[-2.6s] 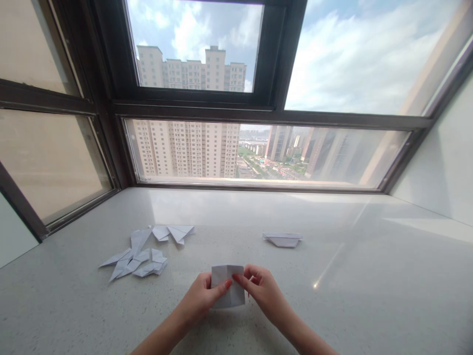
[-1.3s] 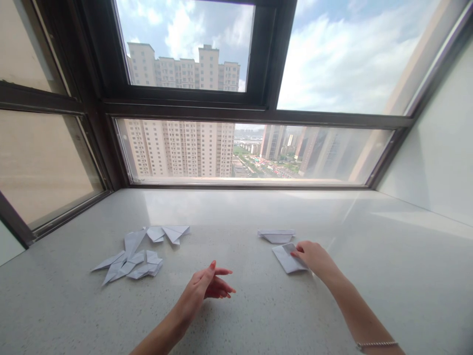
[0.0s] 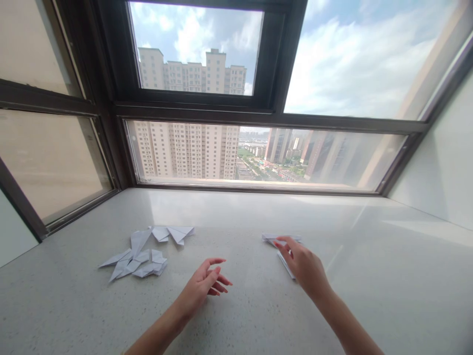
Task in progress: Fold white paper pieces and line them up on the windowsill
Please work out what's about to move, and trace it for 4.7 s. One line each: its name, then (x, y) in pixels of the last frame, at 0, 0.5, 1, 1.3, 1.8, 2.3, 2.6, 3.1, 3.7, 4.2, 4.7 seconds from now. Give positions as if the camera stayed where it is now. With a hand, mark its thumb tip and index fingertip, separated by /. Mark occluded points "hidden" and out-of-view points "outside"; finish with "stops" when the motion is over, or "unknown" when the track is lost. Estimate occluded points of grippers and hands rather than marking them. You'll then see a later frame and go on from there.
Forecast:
triangular folded white paper: (139, 240) (139, 240) (138, 243) (201, 233) (242, 278) (240, 279) (240, 278) (240, 277) (241, 274) (242, 274) (236, 284)
triangular folded white paper: (180, 234) (180, 234) (180, 234) (180, 234) (180, 234) (180, 232) (181, 233) (205, 249) (212, 285) (209, 283) (222, 269)
left hand: (221, 267)/(226, 265) (160, 249)/(163, 242) (154, 244)/(146, 241) (187, 253)/(200, 240) (217, 281)/(231, 278) (166, 253)/(179, 246) (177, 250)/(182, 235) (211, 268)/(215, 259) (207, 270)/(215, 265) (210, 286)/(201, 274) (226, 274)/(232, 278)
right hand: (277, 245)/(277, 243) (243, 279)/(241, 274) (241, 280)/(239, 279) (239, 277)/(237, 288) (242, 277)/(239, 286) (242, 277)/(238, 276) (242, 276)/(238, 275) (243, 273)/(238, 271) (245, 270)/(240, 268) (246, 268)/(239, 265) (239, 279)/(235, 268)

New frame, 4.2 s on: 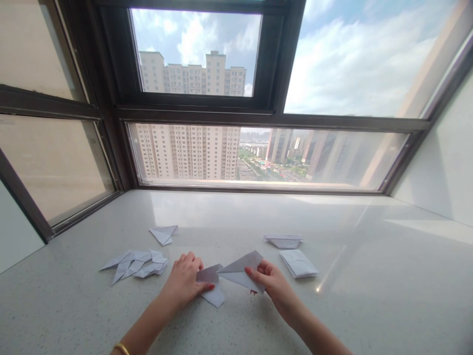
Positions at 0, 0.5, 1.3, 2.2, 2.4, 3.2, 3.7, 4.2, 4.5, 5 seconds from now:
triangular folded white paper: (243, 272) (237, 283) (237, 288) (236, 291) (236, 291) (237, 291) (238, 289) (239, 286) (238, 288) (241, 299)
triangular folded white paper: (211, 283) (223, 268) (234, 284) (233, 287) (234, 287) (236, 287) hidden hidden hidden hidden
triangular folded white paper: (163, 235) (163, 235) (163, 235) (163, 235) (163, 235) (163, 235) (164, 232) (212, 269) (203, 271) (234, 276)
left hand: (213, 286)/(203, 275) (228, 274)/(234, 277) (239, 292)/(247, 306) (239, 299)/(248, 305) (239, 297)/(247, 302) (240, 300)/(237, 269) (174, 240)/(173, 234) (203, 276)/(214, 263) (194, 273)/(201, 261) (230, 264)/(227, 271)
right hand: (247, 268)/(241, 265) (241, 279)/(237, 268) (243, 288)/(236, 260) (240, 286)/(240, 253) (240, 284)/(242, 253) (236, 293)/(233, 295) (238, 285)/(235, 290) (241, 282)/(237, 286) (240, 284)/(236, 286) (239, 284)/(238, 293)

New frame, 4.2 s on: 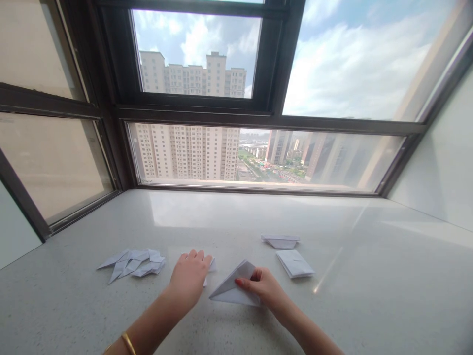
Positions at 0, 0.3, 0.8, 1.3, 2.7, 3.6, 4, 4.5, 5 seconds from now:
triangular folded white paper: (235, 286) (235, 287) (237, 298) (244, 270) (230, 270) (229, 280) stops
triangular folded white paper: (209, 268) (200, 271) (229, 274) (242, 295) (228, 268) (229, 279) stops
left hand: (200, 276)/(211, 263) (191, 273)/(198, 261) (226, 264)/(224, 271) (240, 283)/(236, 291) (226, 265)/(224, 273) (222, 261)/(233, 272) (220, 260)/(240, 282) (224, 263)/(243, 278) (237, 280)/(247, 295)
right hand: (237, 282)/(234, 286) (237, 283)/(233, 286) (235, 284)/(235, 293) (235, 288)/(235, 292) (240, 271)/(244, 261) (239, 278)/(239, 264) (240, 278)/(239, 252) (242, 275)/(238, 255) (240, 274)/(235, 260)

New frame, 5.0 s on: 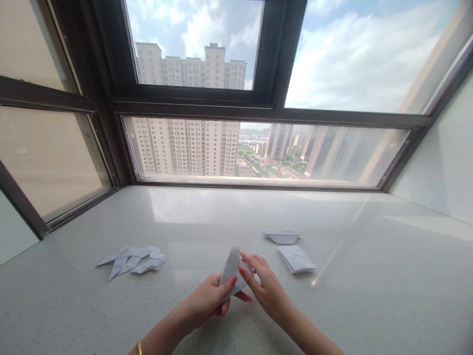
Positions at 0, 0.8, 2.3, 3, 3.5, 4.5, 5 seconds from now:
triangular folded white paper: (233, 276) (236, 281) (318, 296) stops
triangular folded white paper: (233, 276) (236, 281) (318, 296) stops
left hand: (238, 276)/(249, 290) (241, 283)/(242, 304) (250, 289)/(253, 328) (248, 287)/(252, 327) (248, 289)/(252, 327) (240, 286)/(243, 308) (181, 242)/(182, 241)
right hand: (242, 270)/(236, 256) (238, 272)/(241, 279) (323, 289)/(333, 304) (323, 290)/(323, 292) (324, 288)/(326, 277) (300, 280)/(294, 274) (228, 291)/(225, 294)

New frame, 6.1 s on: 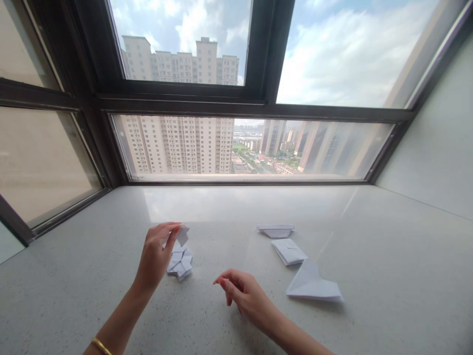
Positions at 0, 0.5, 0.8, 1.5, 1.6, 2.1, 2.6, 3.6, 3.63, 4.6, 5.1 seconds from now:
white paper butterfly: (180, 235) (229, 264) (224, 269) (228, 264) (228, 262) (233, 260) (237, 255) (233, 258) stops
white paper butterfly: (175, 258) (175, 258) (177, 255) (175, 237) (179, 232) (224, 250) (224, 262) (231, 258) (231, 258) (230, 258) (234, 260)
left hand: (178, 231)/(182, 228) (222, 275)/(224, 254) (180, 244)/(176, 236) (174, 231)/(169, 226) (174, 228)/(172, 227) (223, 262)/(222, 263) (227, 270)/(226, 272) (236, 278)/(240, 262) (235, 276)/(240, 263) (230, 266)/(237, 264) (231, 271)/(226, 248)
right hand: (220, 280)/(214, 287) (235, 261)/(231, 274) (230, 267)/(231, 285) (228, 269)/(229, 279) (228, 271)/(228, 279) (233, 269)/(228, 264) (239, 260)/(235, 262) (231, 268)/(230, 262) (231, 268)/(230, 263) (233, 264)/(237, 252) (233, 267)/(229, 270)

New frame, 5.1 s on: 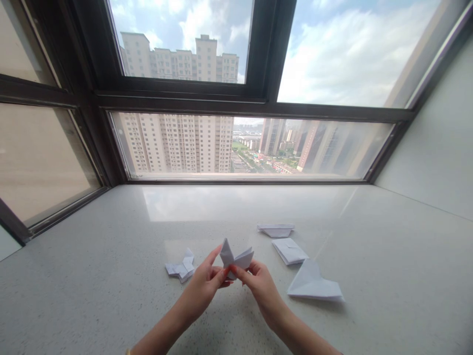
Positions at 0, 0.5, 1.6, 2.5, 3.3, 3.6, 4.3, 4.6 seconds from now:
white paper butterfly: (181, 267) (186, 268) (222, 247) (223, 252) (231, 258) stops
left hand: (232, 270)/(226, 247) (193, 283)/(193, 262) (219, 261)/(220, 258) (229, 267)/(217, 237) (235, 276)/(219, 239) (236, 277)/(219, 239) (232, 270)/(214, 239) (232, 270)/(214, 239)
right hand: (233, 266)/(229, 269) (234, 264)/(232, 269) (231, 271)/(225, 265) (238, 260)/(231, 257) (234, 266)/(228, 260) (233, 265)/(228, 263) (233, 266)/(231, 261) (234, 265)/(245, 242)

